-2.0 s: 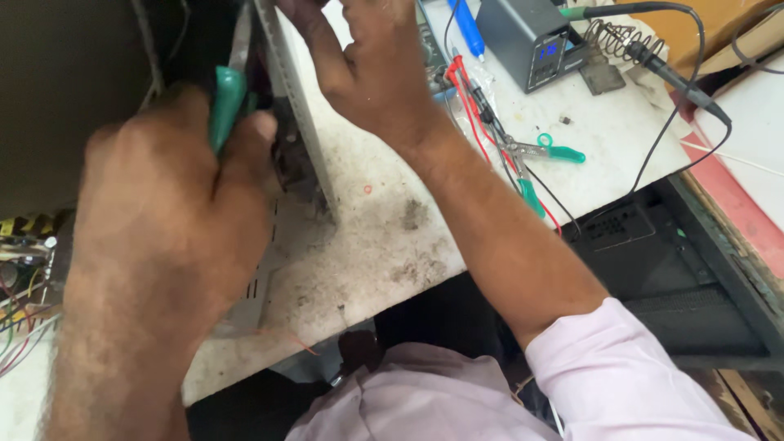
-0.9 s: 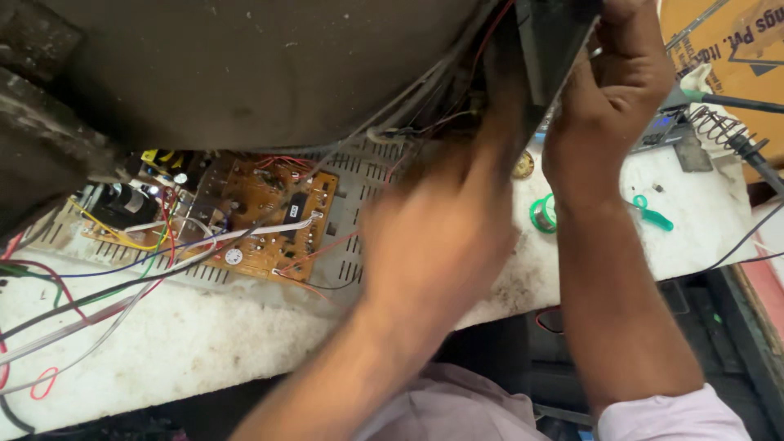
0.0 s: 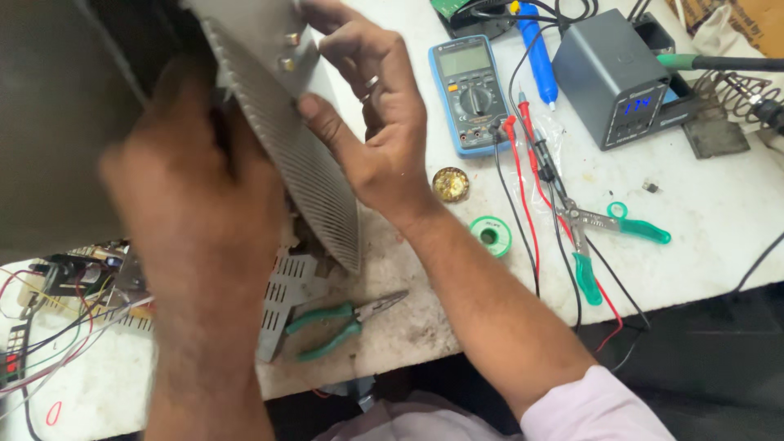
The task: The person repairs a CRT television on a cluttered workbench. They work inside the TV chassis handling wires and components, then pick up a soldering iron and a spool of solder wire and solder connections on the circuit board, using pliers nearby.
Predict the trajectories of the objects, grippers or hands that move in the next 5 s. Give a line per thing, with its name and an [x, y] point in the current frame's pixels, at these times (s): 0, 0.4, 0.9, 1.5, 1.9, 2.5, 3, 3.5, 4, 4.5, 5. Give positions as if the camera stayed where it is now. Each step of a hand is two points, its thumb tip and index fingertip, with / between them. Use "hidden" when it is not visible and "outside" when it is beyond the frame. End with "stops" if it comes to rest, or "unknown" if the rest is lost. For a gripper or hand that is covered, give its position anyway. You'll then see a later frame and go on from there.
green-handled needle-nose pliers: [349, 318] [349, 318] [349, 318] [349, 318] [349, 318] [349, 318] [349, 318] [349, 318] [341, 314] [255, 343] [221, 188]
left hand: [243, 83]/[240, 95] [300, 133]/[301, 122] [293, 134]/[292, 124] [297, 139]/[284, 115] [297, 144]/[281, 137] [295, 127]/[290, 128] [296, 132]/[289, 120] [303, 189]/[271, 114] [351, 346]/[342, 327] [242, 381]/[265, 355] [232, 233]/[249, 232]
right hand: [300, 105]/[325, 55] [300, 136]/[319, 49] [299, 143]/[320, 70] [299, 144]/[321, 77] [297, 146]/[321, 78] [296, 147]/[316, 85] [302, 140]/[320, 68] [302, 111]/[302, 66] [310, 57]/[326, 66] [295, 49]/[293, 45] [306, 50]/[305, 52]

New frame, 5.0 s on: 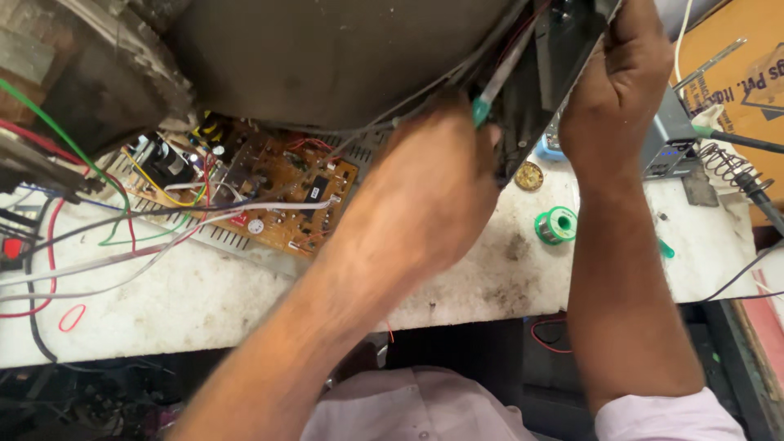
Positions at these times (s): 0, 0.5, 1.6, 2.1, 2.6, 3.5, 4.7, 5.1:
green-handled needle-nose pliers: [486, 100] [531, 63] [537, 60] [537, 46] [498, 148] [450, 277] stops
left hand: [492, 141]/[476, 149] [496, 148]/[505, 141] [516, 126]/[501, 102] [516, 104]/[512, 91] [548, 72]/[533, 61] [527, 76]/[535, 52] [595, 107]/[598, 45] [484, 274]/[457, 271]
right hand: [587, 16]/[577, 18] [621, 44]/[624, 56] [618, 50]/[605, 54] [593, 47]/[602, 52] [592, 53]/[601, 40] [576, 43]/[597, 26] [545, 36]/[568, 15] [564, 24]/[582, 16]

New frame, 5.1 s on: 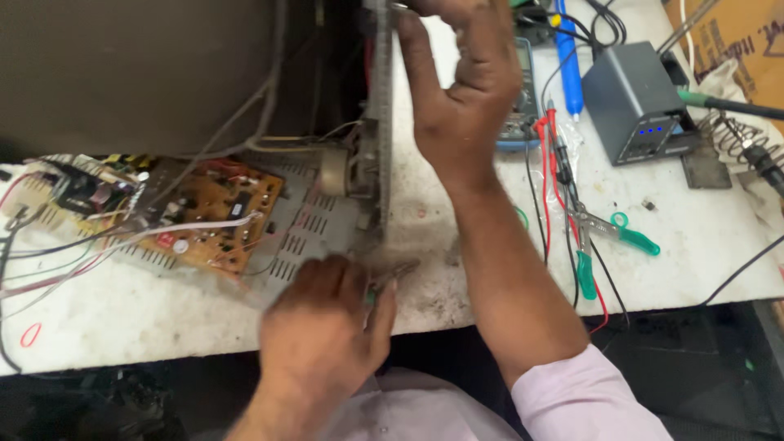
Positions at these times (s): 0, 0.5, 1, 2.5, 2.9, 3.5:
green-handled needle-nose pliers: [377, 288] [360, 284] [347, 106] [374, 59] [370, 59] [336, 188]
left hand: [386, 289]/[362, 286] [366, 300]/[341, 287] [345, 139]/[334, 150] [343, 125]/[362, 129] [343, 127]/[358, 135] [334, 121]/[353, 139]
right hand: [404, 15]/[415, 3] outside/[422, 15] outside/[398, 15] [453, 3]/[458, 51] unknown

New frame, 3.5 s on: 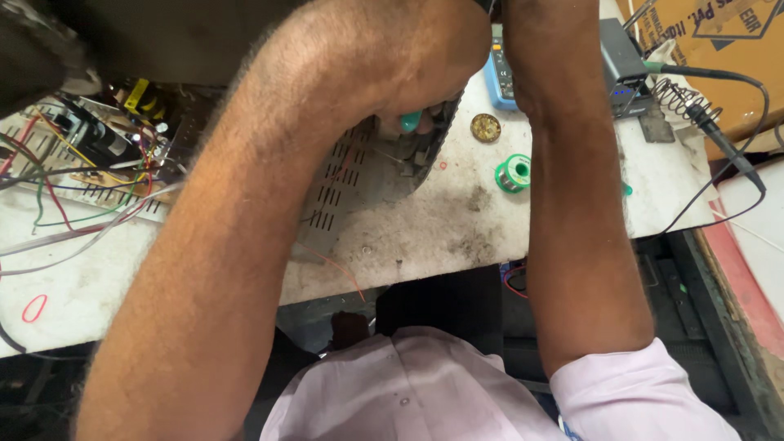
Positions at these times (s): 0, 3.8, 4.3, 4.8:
green-handled needle-nose pliers: [410, 120] [415, 230] stops

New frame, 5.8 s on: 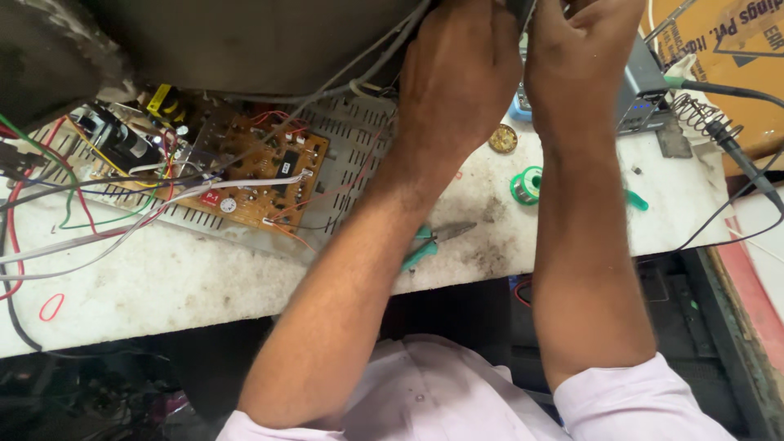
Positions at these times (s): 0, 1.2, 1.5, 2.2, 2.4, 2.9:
left hand: [502, 4]/[496, 16] [483, 12]/outside [503, 16]/outside [502, 31]/outside [505, 20]/outside [500, 12]/outside
right hand: outside/[584, 0] outside outside outside outside outside

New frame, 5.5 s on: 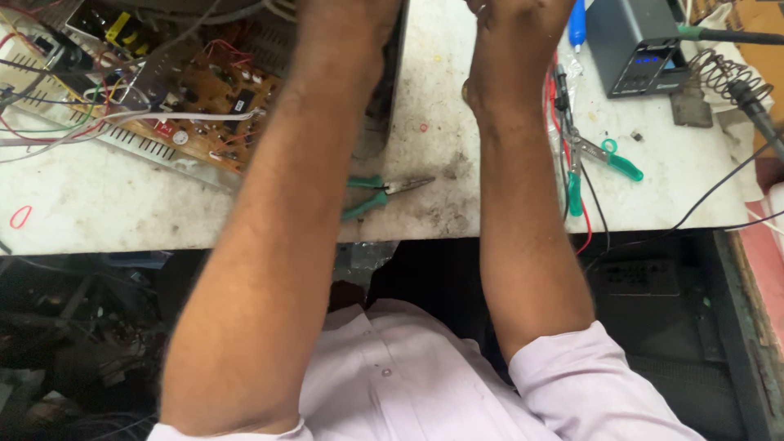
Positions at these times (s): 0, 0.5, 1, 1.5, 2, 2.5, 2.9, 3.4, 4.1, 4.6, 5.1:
small yellow metal RCA socket: hidden [512, 21] [504, 73] [529, 95] [549, 123] [547, 135] [546, 149] [488, 158] [451, 179] [530, 187] [525, 188]

